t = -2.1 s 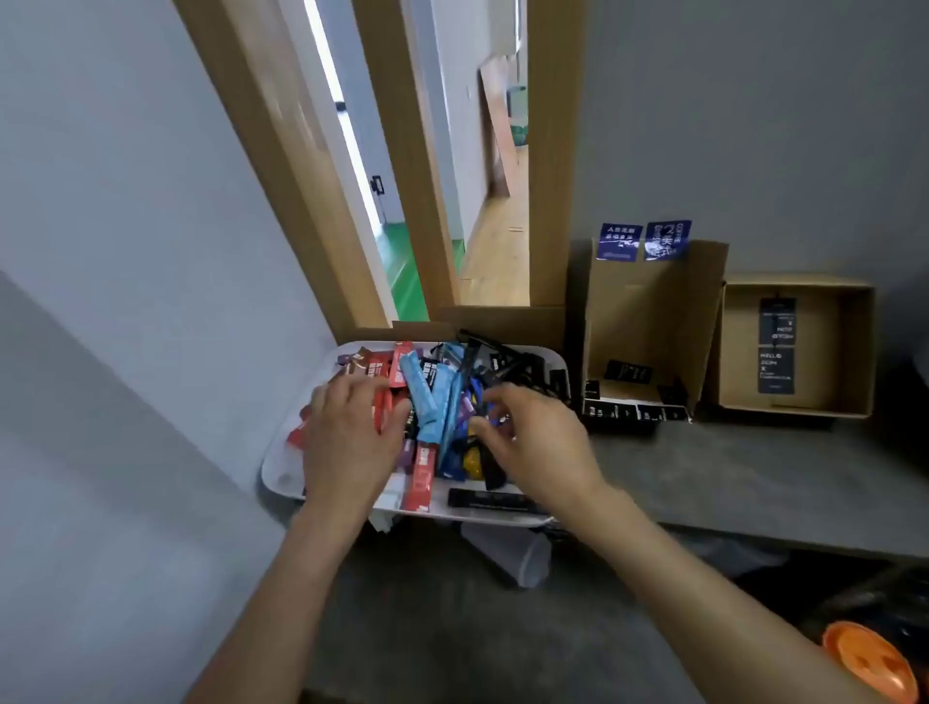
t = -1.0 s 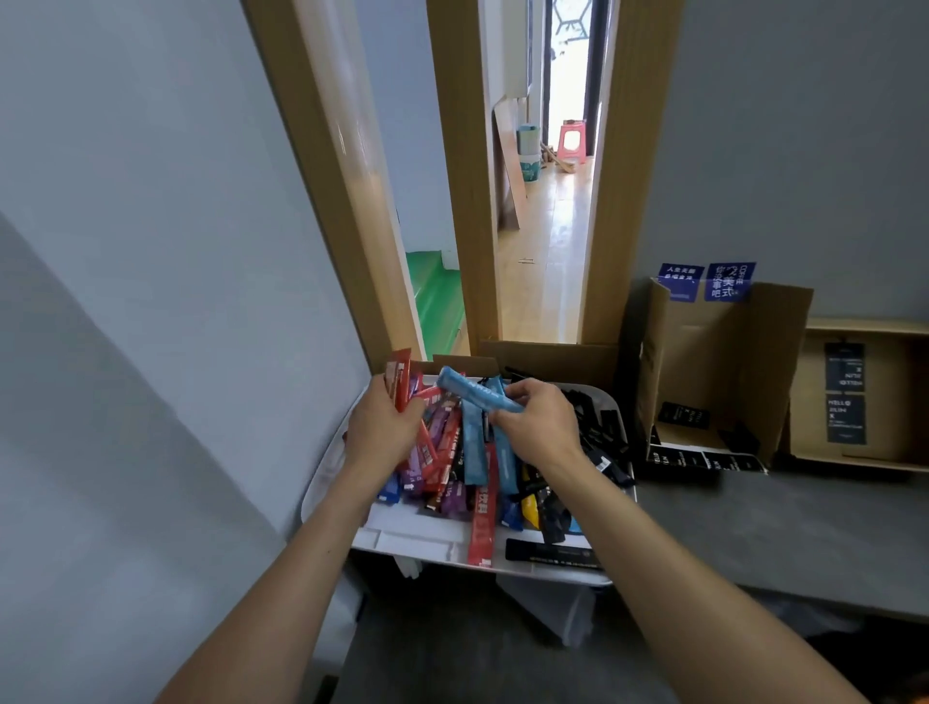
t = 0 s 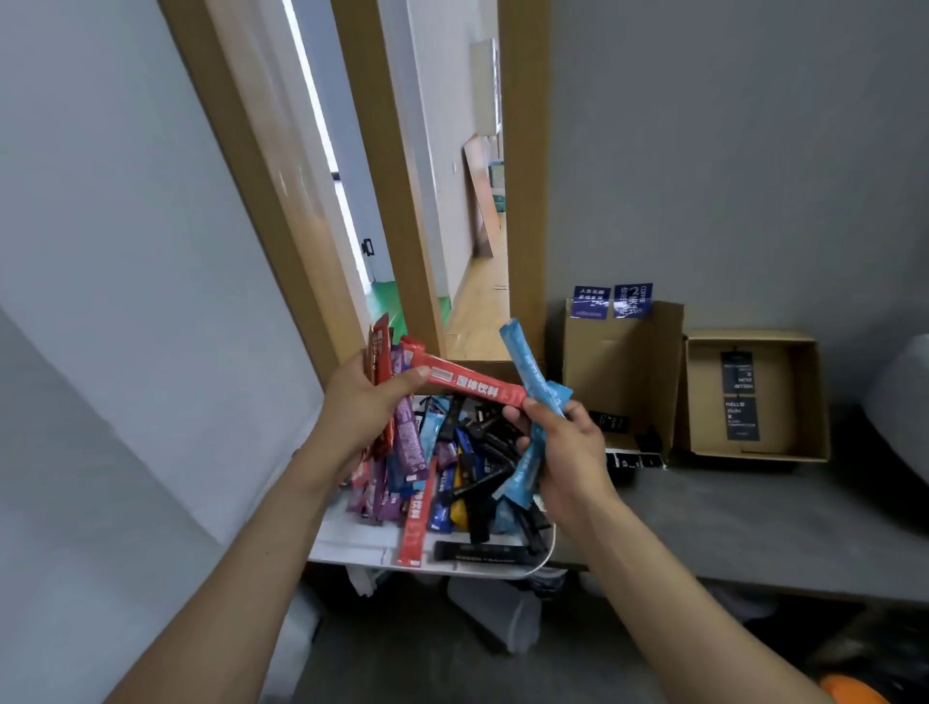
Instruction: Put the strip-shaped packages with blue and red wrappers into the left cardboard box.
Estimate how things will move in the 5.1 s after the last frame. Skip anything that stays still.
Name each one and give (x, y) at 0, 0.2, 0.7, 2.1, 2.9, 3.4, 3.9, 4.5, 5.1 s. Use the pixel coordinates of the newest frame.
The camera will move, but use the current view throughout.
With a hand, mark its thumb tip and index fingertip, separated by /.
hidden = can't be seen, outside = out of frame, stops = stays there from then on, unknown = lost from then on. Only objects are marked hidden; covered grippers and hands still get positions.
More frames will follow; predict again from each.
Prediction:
light blue stick packet: (528, 370) (598, 369) (657, 405) (618, 392) (628, 396) (660, 374) (622, 395) (586, 372) (583, 371)
light blue stick packet: (528, 457) (590, 459) (679, 478) (651, 488) (668, 469) (678, 425) (664, 429) (601, 382) (611, 380)
red stick packet: (469, 382) (523, 384) (584, 384) (565, 417) (547, 426) (565, 429) (568, 411) (539, 381) (537, 382)
purple stick packet: (408, 428) (453, 431) (534, 425) (542, 411) (530, 412) (543, 408) (552, 390) (517, 368) (520, 367)
red stick packet: (382, 377) (423, 379) (500, 367) (522, 342) (512, 349) (522, 351) (546, 315) (501, 298) (506, 300)
left hand: (429, 363)/(414, 357) (469, 353)/(458, 367) (557, 358)/(533, 363) (579, 358)/(546, 338) (568, 368)/(535, 347) (581, 368)/(550, 343) (598, 338)/(567, 312) (557, 306)/(522, 290) (558, 315)/(525, 297)
right hand: (526, 402)/(536, 395) (587, 403)/(598, 399) (663, 436)/(669, 436) (628, 413)/(602, 416) (642, 412)/(650, 398) (643, 375)/(649, 373) (607, 401)/(610, 390) (590, 386)/(596, 379) (584, 372)/(599, 361)

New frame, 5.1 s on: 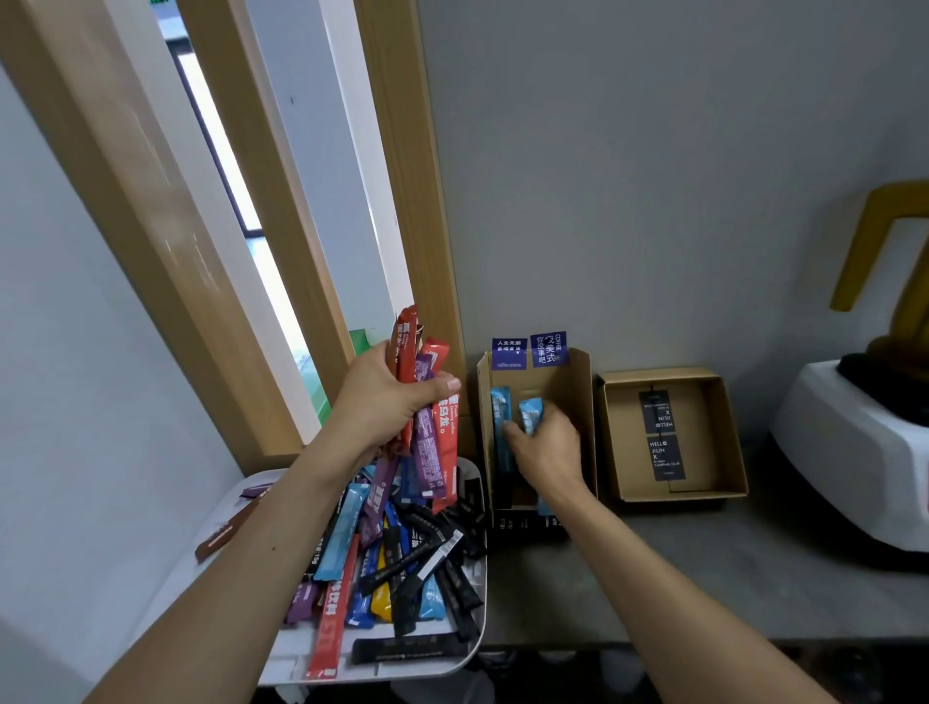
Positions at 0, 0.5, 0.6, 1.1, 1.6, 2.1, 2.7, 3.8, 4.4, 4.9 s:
light blue stick packet: (534, 433) (543, 472) (544, 473) (510, 452) (520, 441) (519, 426) stops
red stick packet: (446, 450) (494, 479) (487, 483) (455, 453) (477, 436) (458, 436) (480, 449) (535, 404) (563, 416) (563, 416)
purple stick packet: (427, 435) (479, 470) (477, 473) (451, 441) (465, 420) (438, 423) (461, 425) (464, 439) (466, 438) (522, 455)
purple stick packet: (377, 494) (419, 493) (414, 488) (375, 464) (399, 458) (389, 469) (412, 469) (421, 486) (428, 493) (427, 520)
red stick packet: hidden hidden hidden hidden hidden hidden hidden (462, 364) (457, 366) (459, 394)
red stick packet: (406, 366) (474, 382) (478, 386) (454, 352) (450, 341) (419, 353) (442, 354) (435, 369) (433, 374) (441, 403)
left hand: (461, 378)/(428, 361) (529, 425)/(500, 384) (532, 429)/(502, 389) (497, 389)/(472, 358) (500, 364)/(473, 340) (471, 365)/(442, 350) (499, 363)/(467, 347) (495, 375)/(467, 366) (481, 364)/(465, 366) (494, 388)/(468, 400)
right hand: (507, 426)/(522, 413) (510, 466)/(500, 415) (513, 470)/(500, 420) (521, 481)/(510, 465) (524, 452)/(525, 439) (531, 439)/(532, 426) (490, 470)/(488, 450) (540, 433)/(551, 410) (510, 434)/(511, 434) (519, 472)/(532, 465)

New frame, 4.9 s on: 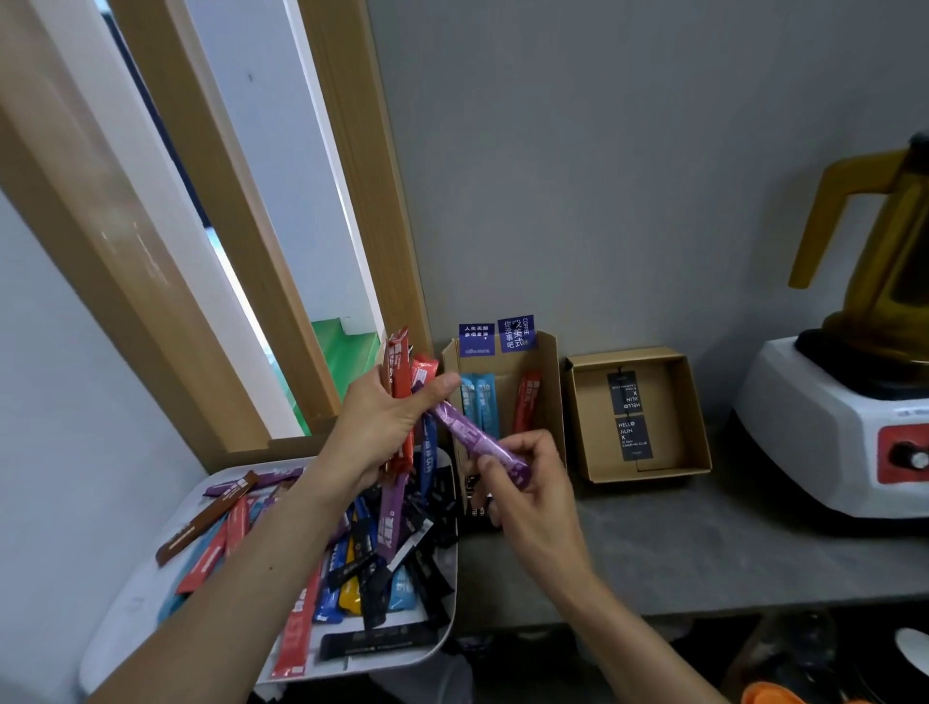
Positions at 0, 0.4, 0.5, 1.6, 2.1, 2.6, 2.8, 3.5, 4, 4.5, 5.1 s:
purple stick packet: (479, 443) (475, 426) (465, 421) (506, 401) stops
dark blue stick packet: (427, 450) (427, 474) (426, 470) (411, 444) (406, 449) (422, 452) (429, 454) (486, 457) (480, 437) (474, 416) (466, 409)
purple stick packet: (390, 512) (403, 522) (400, 512) (375, 476) (366, 482) (386, 489) (394, 488) (405, 504) (407, 487) (405, 499) (419, 491)
red stick packet: (421, 382) (412, 382) (407, 379) (408, 361) (405, 363) (405, 361) (405, 357) (429, 381) (438, 367) (400, 391) (412, 402)
red stick packet: (402, 392) (394, 400) (385, 394) (386, 359) (381, 362) (385, 369) (386, 367) (408, 381) (416, 362) (379, 385) (391, 389)
left hand: (456, 375)/(431, 388) (450, 378)/(433, 398) (447, 384)/(421, 391) (445, 357)/(411, 367) (440, 361)/(409, 372) (436, 352)/(414, 364) (436, 347)/(418, 357) (469, 387)/(440, 380) (479, 371)/(446, 353) (428, 374)/(407, 370) (430, 378)/(417, 371)
right hand: (484, 459)/(497, 451) (473, 475)/(487, 457) (476, 480)/(479, 465) (514, 438)/(521, 422) (521, 437)/(524, 414) (508, 443)/(508, 418) (499, 440)/(501, 414) (506, 487)/(475, 473) (488, 479)/(487, 465) (482, 448)/(486, 432) (460, 445)/(466, 452)

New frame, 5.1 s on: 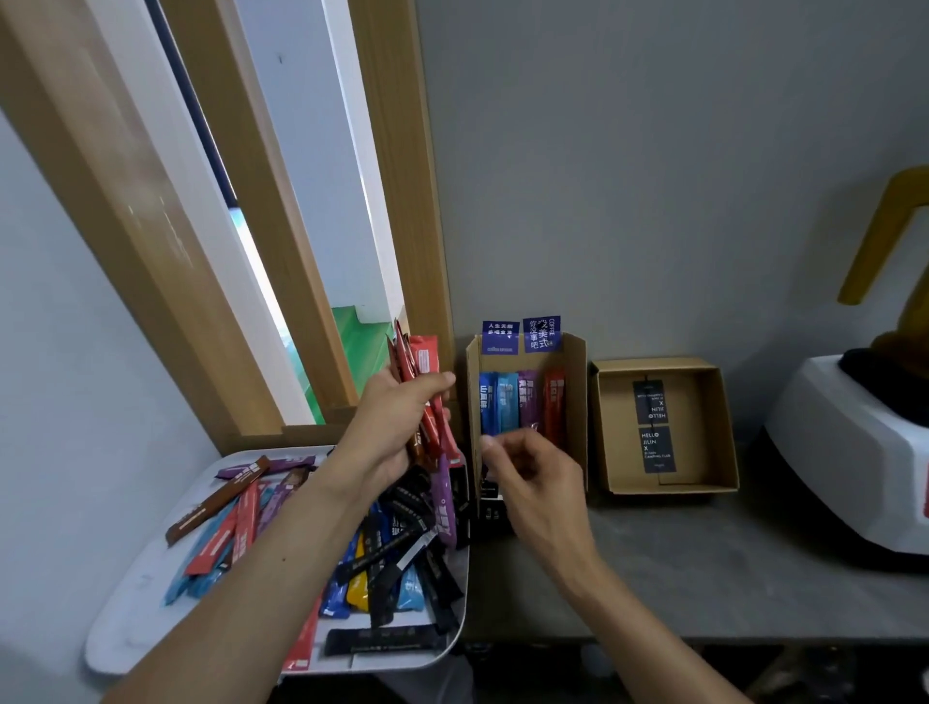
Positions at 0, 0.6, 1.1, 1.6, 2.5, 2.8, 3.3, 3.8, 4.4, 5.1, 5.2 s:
purple stick packet: (443, 496) (510, 459) (508, 441) (509, 412) (507, 400) (514, 411) stops
red stick packet: (433, 399) (385, 348) (465, 369) (447, 397) (448, 416) (450, 410) (478, 422) (476, 428) (492, 441) (513, 428) (522, 428)
red stick packet: (412, 385) (363, 330) (444, 368) (429, 368) (423, 397) (421, 394) (429, 401) (411, 389) (421, 393) (458, 360) (490, 345)
left hand: (453, 376)/(439, 367) (408, 316)/(391, 320) (499, 372)/(473, 354) (471, 342)/(452, 351) (451, 372)/(440, 363) (451, 369)/(437, 358) (468, 375)/(450, 366) (450, 366)/(443, 362) (457, 388)/(457, 371) (505, 375)/(487, 358) (517, 379)/(505, 358)
right hand: (481, 447)/(486, 455) (502, 501)/(501, 474) (500, 482)/(500, 462) (512, 447)/(516, 429) (490, 446)/(492, 430) (501, 439)/(498, 430) (495, 465)/(488, 454) (488, 482)/(488, 463) (527, 463)/(501, 471) (508, 484)/(522, 460) (512, 475)/(536, 453)

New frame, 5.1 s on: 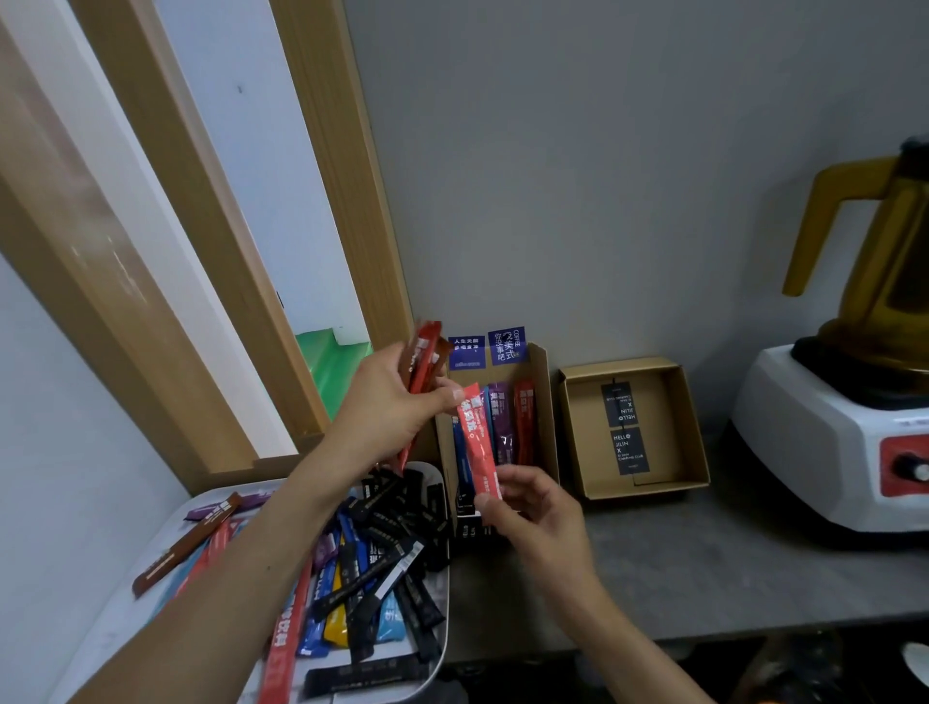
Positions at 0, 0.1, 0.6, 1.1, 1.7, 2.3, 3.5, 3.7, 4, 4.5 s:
purple stick packet: (477, 427) (477, 427) (477, 427) (477, 427) (476, 431) (502, 401) (482, 437) (481, 434) stops
red stick packet: (478, 444) (487, 442) (503, 408) (504, 403) hidden hidden (506, 406) stops
red stick packet: (418, 380) (450, 363) (486, 325) (463, 338) (445, 330) (447, 350) (455, 341) (454, 340) (444, 343) (423, 350)
left hand: (466, 391)/(448, 376) (479, 394)/(466, 374) (500, 365)/(482, 333) (496, 343)/(478, 337) (482, 325)/(462, 324) (493, 342)/(478, 347) (490, 368)/(469, 350) (485, 368)/(464, 346) (478, 364)/(458, 350) (458, 311)/(443, 332)
right hand: (479, 501)/(493, 474) (483, 490)/(506, 466) (504, 457)/(513, 432) (495, 437)/(501, 409) (484, 418)/(481, 401) (507, 470)/(511, 456) (479, 452)/(486, 439) (478, 447)/(485, 431) (484, 446)/(486, 438) (504, 445)/(505, 427)

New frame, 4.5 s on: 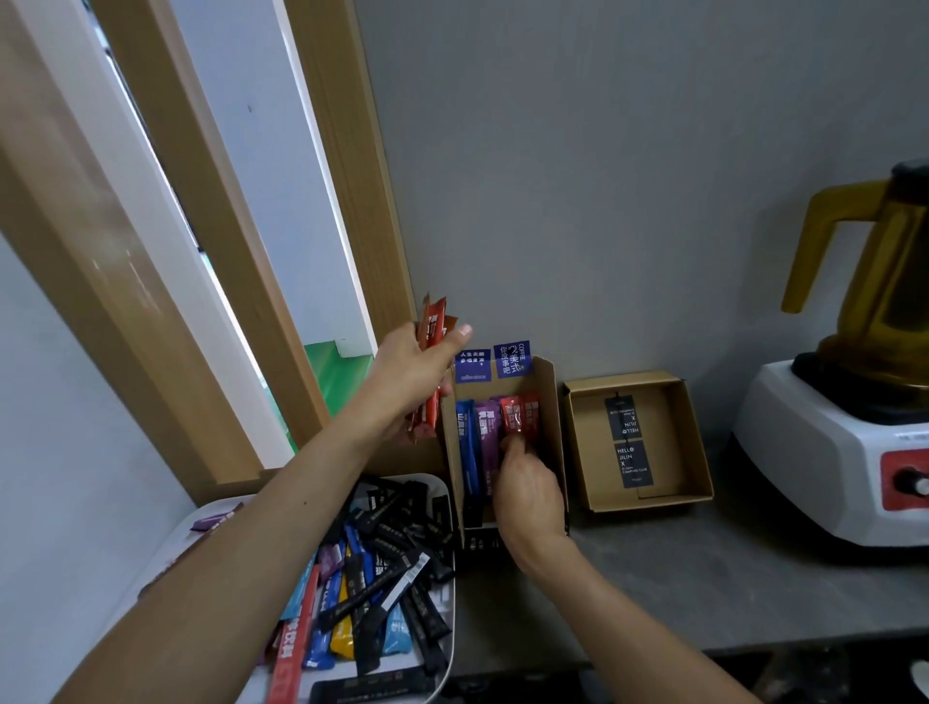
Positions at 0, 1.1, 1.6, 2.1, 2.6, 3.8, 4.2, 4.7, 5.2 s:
red stick packet: (433, 363) (482, 408) (495, 430) (518, 429) (511, 432) hidden (509, 423) stops
brown stick packet: hidden (435, 361) (473, 329) (531, 339) (519, 335) (506, 417) (491, 437) (472, 449) (467, 448)
brown stick packet: hidden hidden (451, 332) hidden hidden (432, 360) (447, 357) (439, 376) (443, 379)
left hand: (467, 325)/(451, 345) (465, 334)/(456, 334) (489, 363)/(478, 333) (523, 380)/(513, 357) (531, 372)/(507, 359) (489, 327)/(473, 338) (490, 376)/(479, 344) (433, 335)/(454, 328) (442, 342)/(452, 325)
right hand: (510, 457)/(510, 439) (511, 448)/(506, 439) (521, 475)/(526, 462) (497, 507)/(493, 458) (501, 505)/(506, 468) (514, 461)/(497, 444) (501, 467)/(497, 459) (480, 472)/(482, 473) (478, 470)/(479, 462)

